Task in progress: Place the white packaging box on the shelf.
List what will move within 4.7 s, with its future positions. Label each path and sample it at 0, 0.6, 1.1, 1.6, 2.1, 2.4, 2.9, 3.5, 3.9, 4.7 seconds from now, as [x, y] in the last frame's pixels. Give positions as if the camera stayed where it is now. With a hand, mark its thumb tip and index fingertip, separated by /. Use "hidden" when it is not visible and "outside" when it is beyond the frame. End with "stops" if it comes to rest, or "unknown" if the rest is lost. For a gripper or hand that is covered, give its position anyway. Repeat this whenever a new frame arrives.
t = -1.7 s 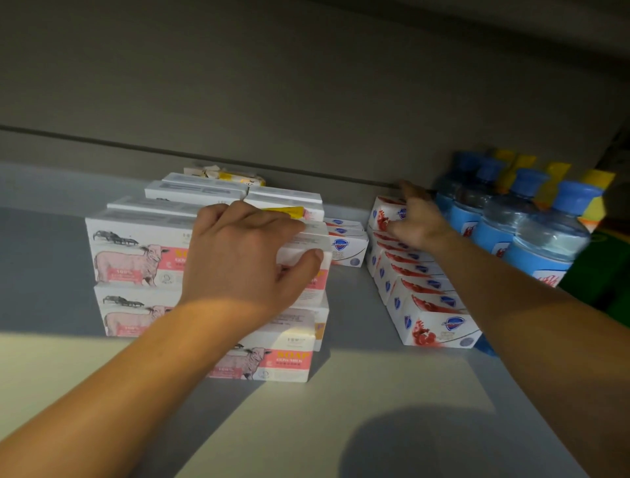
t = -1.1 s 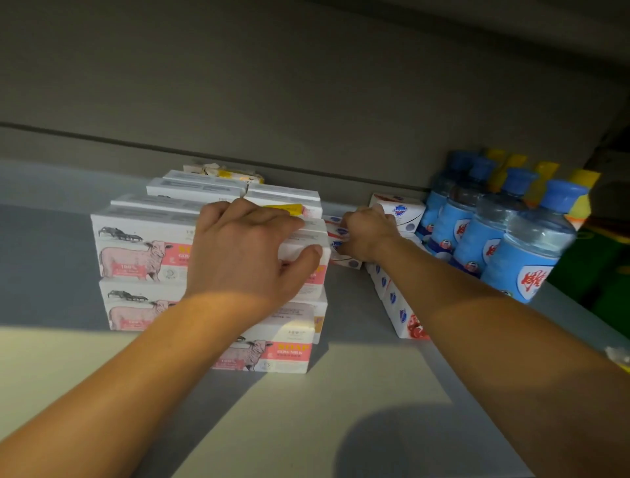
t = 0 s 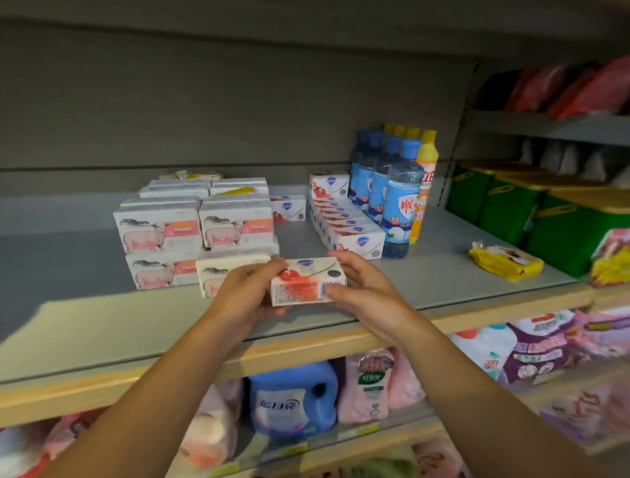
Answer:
white pomegranate soap box: [308, 281] [320, 285] [323, 277] [332, 186] [328, 184] [324, 187] [330, 183] stops
white pomegranate soap box: [288, 208] [288, 208] [288, 208] [288, 208] [288, 208] [288, 208] [287, 202] [294, 180] [305, 207] [310, 280]
left hand: [285, 262]/[294, 279] [294, 290]/[289, 255] [299, 285]/[301, 250] [260, 194]/[250, 176] [248, 206]/[234, 204] [249, 205]/[236, 202] [249, 206]/[237, 202] [248, 207]/[235, 202] [277, 204]/[271, 181] [271, 251]/[288, 283]
right hand: [321, 291]/[324, 257] [327, 293]/[332, 256] [315, 288]/[321, 249] [342, 191]/[336, 166] [336, 185]/[335, 171] [325, 192]/[328, 174] [279, 207]/[280, 193] [292, 186]/[298, 167] [304, 204]/[305, 184] [333, 276]/[326, 276]

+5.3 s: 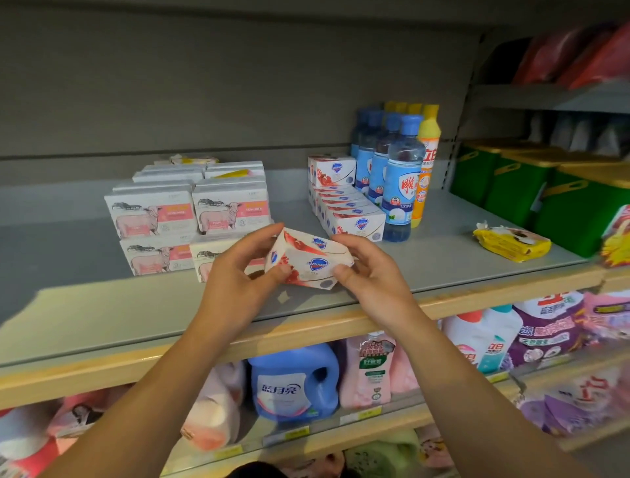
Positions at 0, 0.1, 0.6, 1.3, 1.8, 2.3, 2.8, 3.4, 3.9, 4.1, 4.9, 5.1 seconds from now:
white pomegranate soap box: [309, 260] [311, 256] [325, 178] [334, 175] stops
white and pink cow soap box: [232, 210] [232, 210] [232, 210] [232, 210] [232, 210] [232, 207] [289, 223] [288, 271] [287, 263] [294, 269] [312, 225] [308, 158]
left hand: [289, 270]/[284, 228] [292, 271]/[288, 230] [257, 189]/[246, 170] [248, 191]/[243, 185] [239, 195]/[236, 180] [209, 190]/[206, 189] [265, 216]/[267, 186] [265, 257]/[273, 265] [248, 233]/[270, 264] [276, 262]/[277, 251] [312, 234]/[312, 200] [302, 162]/[298, 133]
right hand: [331, 269]/[329, 239] [324, 273]/[327, 237] [338, 182]/[340, 156] [332, 179]/[331, 157] [307, 164]/[302, 152] [249, 208]/[253, 175] [308, 233]/[316, 203] [304, 289]/[306, 236] [313, 256]/[312, 253] [317, 264]/[319, 237] [324, 226]/[327, 190] [343, 195]/[342, 182]

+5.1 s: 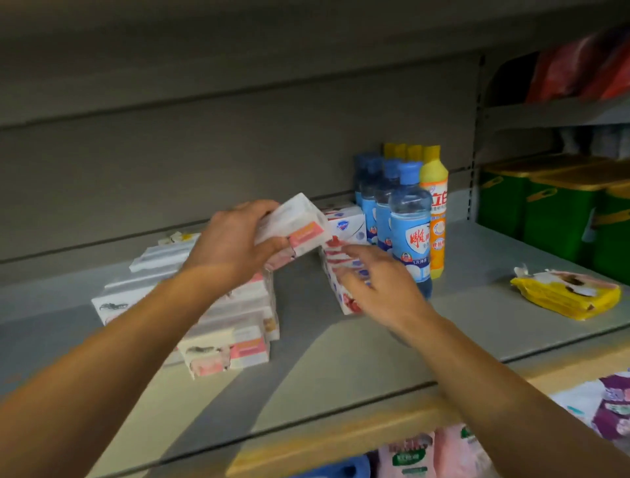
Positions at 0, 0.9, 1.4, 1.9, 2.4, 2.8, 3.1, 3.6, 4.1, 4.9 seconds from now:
white and pink cow soap box: [293, 232] [289, 231] [295, 252] [297, 251] [289, 248] stops
white and pink cow soap box: [225, 349] [225, 349] [225, 349] [225, 349] [225, 349] [225, 349] [223, 355] [233, 369] [220, 369] [238, 349]
left hand: [287, 238]/[280, 207] [290, 232]/[287, 215] [294, 252]/[294, 237] [294, 259]/[304, 250] [290, 229]/[293, 226] [226, 294]/[234, 280] [205, 365]/[204, 327] [204, 377]/[204, 348] [190, 352]/[204, 370] [223, 368]/[217, 325]
right hand: [339, 266]/[339, 248] [322, 262]/[336, 261] [322, 261]/[335, 261] [324, 261]/[334, 262] [321, 264]/[331, 262] [257, 325]/[258, 301] [251, 364]/[243, 326] [261, 348]/[250, 326] [248, 364]/[244, 334] [257, 363]/[253, 316]

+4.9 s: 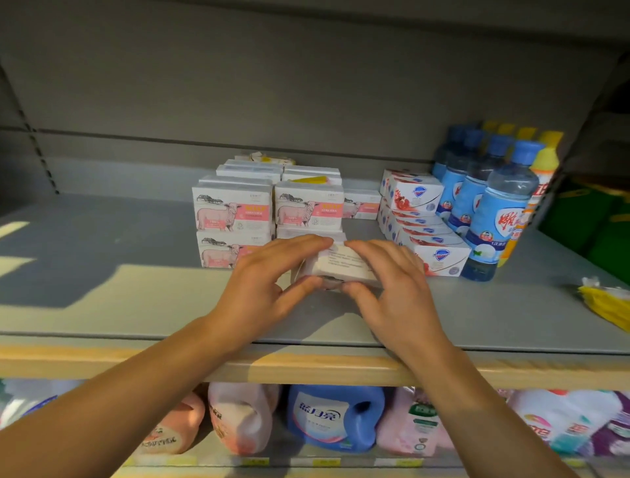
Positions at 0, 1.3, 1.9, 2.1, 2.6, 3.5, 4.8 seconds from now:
white and pink cow soap box: [335, 266] [353, 209] [358, 204] stops
white and orange cow soap box: [310, 235] [310, 235] [310, 235] [310, 235] [310, 261] [333, 280] [354, 269]
left hand: [325, 277]/[327, 238] [319, 205]/[310, 192] [317, 204]/[311, 189] [316, 205]/[310, 190] [316, 213]/[310, 191] [311, 257]/[318, 270] [337, 273]/[346, 239]
right hand: [346, 285]/[348, 243] [352, 206]/[355, 201] [346, 211]/[351, 211] [358, 203]/[351, 209] [322, 259]/[332, 244] [355, 301]/[359, 249] [354, 286]/[361, 242]

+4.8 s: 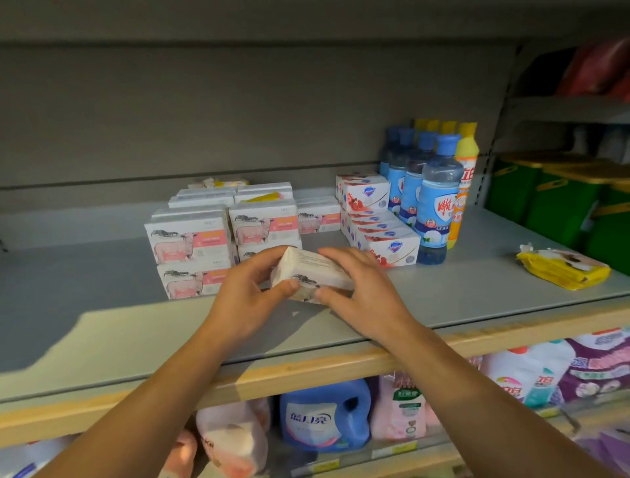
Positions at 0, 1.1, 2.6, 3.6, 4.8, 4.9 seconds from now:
white and orange cow soap box: [312, 275] [318, 228] hidden [310, 218] stops
white and pink cow soap box: [264, 223] [264, 223] [271, 220] [324, 286] [324, 269] [322, 255]
left hand: [296, 282]/[299, 249] [276, 228]/[269, 210] [244, 219]/[239, 207] [290, 261]/[305, 281] [310, 278]/[310, 241] [307, 268]/[304, 230]
right hand: [314, 292]/[316, 249] [320, 224]/[317, 208] [292, 218]/[297, 200] [347, 278]/[348, 269] [331, 282]/[333, 243] [335, 270]/[335, 234]

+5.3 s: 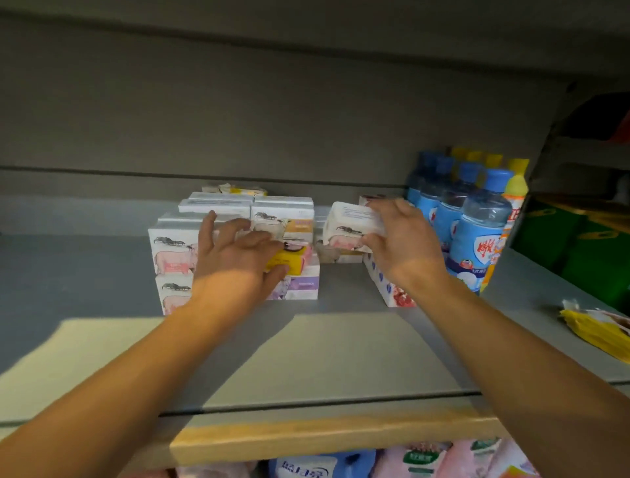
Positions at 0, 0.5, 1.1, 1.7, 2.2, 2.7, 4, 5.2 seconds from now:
white and pink cow soap box: [354, 228] [338, 241] [339, 256] [350, 253] stops
yellow soap packet: [285, 258] [284, 259] [286, 259] [284, 258] [290, 261] [311, 341] [527, 352] [629, 324]
left hand: [284, 268]/[275, 249] [281, 263]/[276, 249] [282, 262]/[278, 247] [280, 262]/[277, 241] [266, 253]/[269, 232] [300, 320]/[291, 324] [451, 355]/[439, 327] [516, 395]/[475, 345]
right hand: [365, 234]/[371, 203] [342, 240]/[343, 215] [346, 253]/[346, 225] [328, 256]/[325, 230] [295, 273]/[303, 237] [320, 349]/[324, 304] [536, 353]/[548, 330] [629, 336]/outside

